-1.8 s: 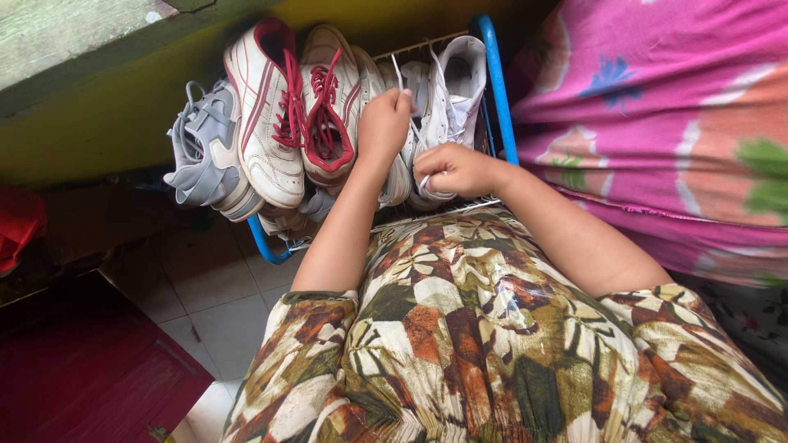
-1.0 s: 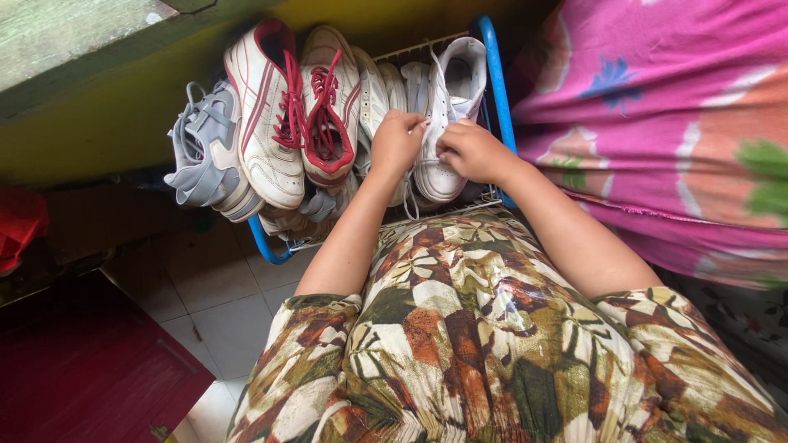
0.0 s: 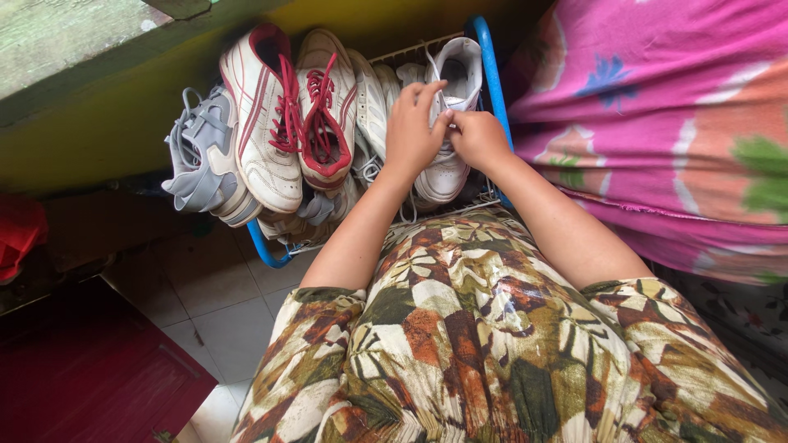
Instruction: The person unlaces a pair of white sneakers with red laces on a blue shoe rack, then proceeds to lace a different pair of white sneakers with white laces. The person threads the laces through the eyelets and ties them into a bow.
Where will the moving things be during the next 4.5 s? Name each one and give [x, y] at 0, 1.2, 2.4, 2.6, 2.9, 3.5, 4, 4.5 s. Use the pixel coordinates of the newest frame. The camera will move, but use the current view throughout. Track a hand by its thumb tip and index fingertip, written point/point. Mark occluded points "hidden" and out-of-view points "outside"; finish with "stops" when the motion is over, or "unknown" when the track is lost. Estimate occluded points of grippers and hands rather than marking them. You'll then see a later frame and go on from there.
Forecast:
white shoelace: [443, 116] [450, 105] [403, 55] [407, 43] [431, 72] [471, 112] [497, 106] [470, 150]
left hand: [446, 116]/[441, 98] [450, 111]/[449, 109] outside [378, 3]/outside [425, 1]/outside [357, 48]/[374, 73] [484, 131]/[478, 135] [445, 105]/[440, 97]
right hand: [449, 129]/[445, 123] [452, 118]/[482, 76] [443, 92]/[446, 73] [435, 71]/[442, 62] [434, 82]/[416, 70] outside/[553, 10] [515, 17]/[525, 8] [498, 83]/[496, 92]

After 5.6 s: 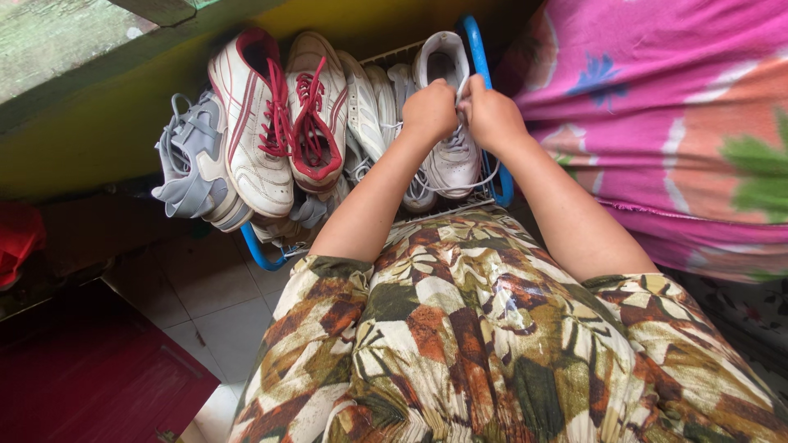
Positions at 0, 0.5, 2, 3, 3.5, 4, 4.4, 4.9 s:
white shoelace: [458, 129] [430, 100] [456, 88] [424, 92] [454, 94] [429, 144] [435, 119] [432, 116]
left hand: [451, 110]/[451, 105] [367, 52]/[369, 54] [458, 170]/[448, 98] [396, 110]/[397, 70] [417, 127]/[412, 143] [371, 73]/[389, 82] [422, 123]/[425, 109] [421, 118]/[411, 101]
right hand: [462, 101]/[470, 89] [469, 108]/[459, 101] [463, 32]/[463, 38] [437, 98]/[438, 109] [466, 82]/[467, 86] [446, 186]/[450, 184] [444, 111]/[445, 108] [442, 116]/[439, 109]

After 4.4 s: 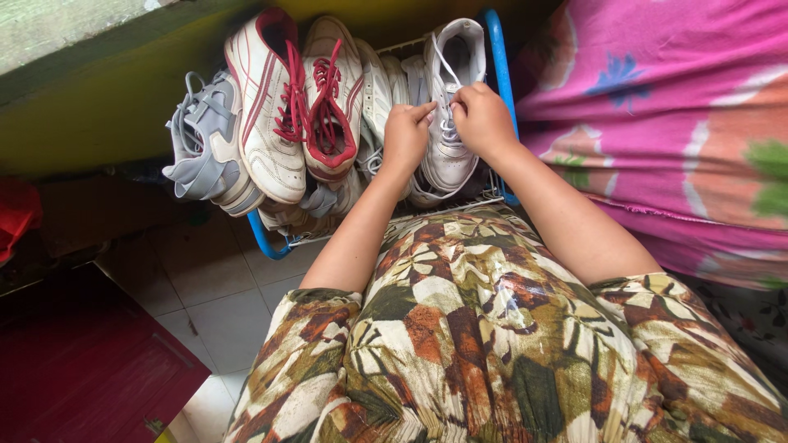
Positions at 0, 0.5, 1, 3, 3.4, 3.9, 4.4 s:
white sneaker: [452, 107] [452, 110] [453, 111] [445, 111] [433, 112] [442, 123] [442, 128]
white shoelace: [445, 113] [442, 111] [442, 111] [457, 71] [442, 80] [441, 69] [453, 61]
left hand: [431, 117]/[435, 104] [431, 112]/[422, 94] [435, 109]/[424, 103] [441, 109]/[446, 108] [440, 84]/[440, 86] [435, 62]/[438, 67] [459, 77]/[456, 71]
right hand: [455, 106]/[456, 103] [452, 111]/[449, 104] [447, 111]/[447, 106] outside/[492, 13] [458, 112]/[449, 93] [463, 124]/[463, 123] [448, 113]/[448, 112]

